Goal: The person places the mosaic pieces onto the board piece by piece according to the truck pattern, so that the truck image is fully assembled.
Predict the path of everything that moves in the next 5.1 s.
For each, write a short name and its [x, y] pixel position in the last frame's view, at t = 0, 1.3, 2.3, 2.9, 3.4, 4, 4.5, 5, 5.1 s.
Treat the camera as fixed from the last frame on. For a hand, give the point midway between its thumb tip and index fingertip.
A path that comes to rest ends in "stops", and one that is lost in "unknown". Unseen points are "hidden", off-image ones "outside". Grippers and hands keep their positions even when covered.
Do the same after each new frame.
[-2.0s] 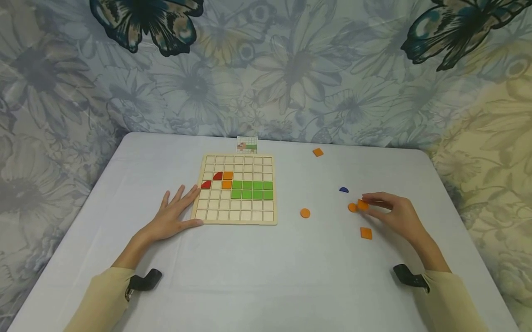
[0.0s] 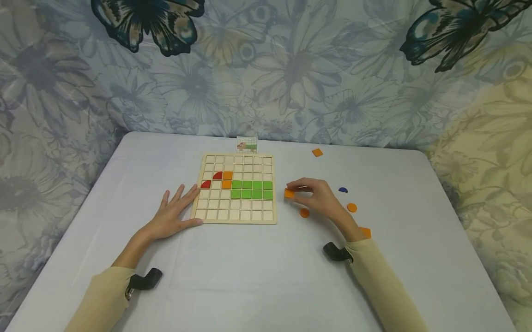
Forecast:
orange square tile: [289, 195] [253, 192] [225, 194] stops
right hand: [296, 194] [257, 192] [229, 194] [229, 196] [230, 196] [246, 198] [273, 196] [305, 202] [310, 204]

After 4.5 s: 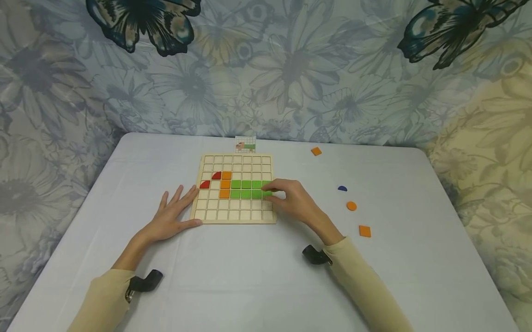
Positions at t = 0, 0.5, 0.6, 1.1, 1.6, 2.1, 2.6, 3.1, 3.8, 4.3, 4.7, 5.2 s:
orange square tile: [365, 231] [365, 231] [365, 231] [365, 231] [365, 231] [365, 231] [365, 231] [359, 224] [334, 215] [312, 210] [301, 205] [286, 199]
right hand: [272, 196] [305, 201] [309, 203] [338, 209] [359, 218] [371, 227] [372, 230] [367, 222] [342, 213] [320, 208] [307, 204] [291, 199]

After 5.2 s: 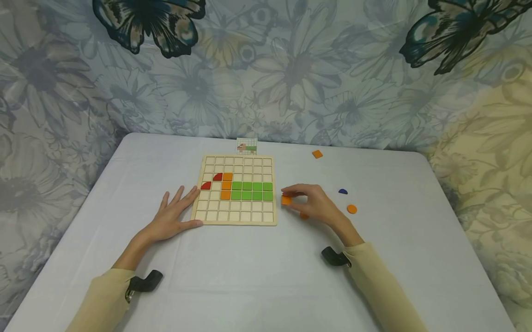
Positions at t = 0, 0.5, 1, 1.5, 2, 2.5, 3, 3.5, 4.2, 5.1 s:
orange square tile: [287, 201] [272, 200] [258, 197] [246, 194] [232, 192] [219, 194] [214, 195] stops
right hand: [292, 200] [277, 201] [263, 197] [250, 193] [236, 192] [222, 194] [218, 194] [218, 194] [235, 185] [293, 160]

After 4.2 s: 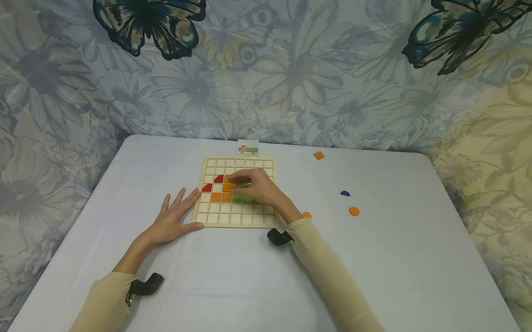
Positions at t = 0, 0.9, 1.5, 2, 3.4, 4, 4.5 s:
orange square tile: [318, 155] [318, 155] [318, 155] [318, 158] [310, 167] [293, 170] [278, 172]
right hand: [236, 187] [294, 161] [322, 157] [326, 157] [317, 165] [300, 170] [285, 172]

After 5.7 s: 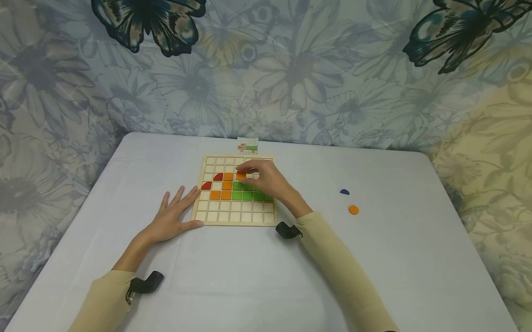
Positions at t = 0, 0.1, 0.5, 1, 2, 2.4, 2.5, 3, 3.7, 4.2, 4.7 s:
orange square tile: [241, 176] [238, 178] [223, 184] [211, 193] [204, 195] stops
right hand: [246, 177] [243, 179] [227, 184] [213, 192] [208, 195] [209, 193] [212, 192] [241, 183] [273, 180] [305, 180] [332, 183]

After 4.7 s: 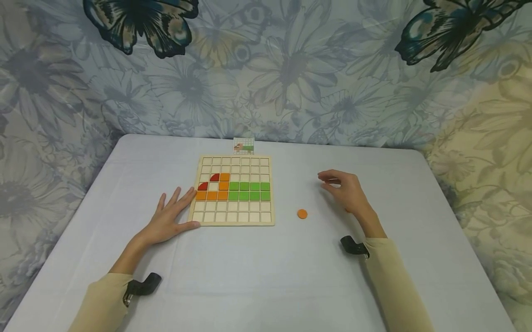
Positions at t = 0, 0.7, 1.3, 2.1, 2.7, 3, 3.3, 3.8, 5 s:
blue semicircle tile: [341, 190] [341, 190] [340, 190] [316, 184] [294, 183] [283, 184] [273, 184] [251, 186] [217, 186]
right hand: [328, 182] [349, 189] [348, 190] [324, 183] [300, 182] [289, 183] [278, 184] [256, 185] [221, 185]

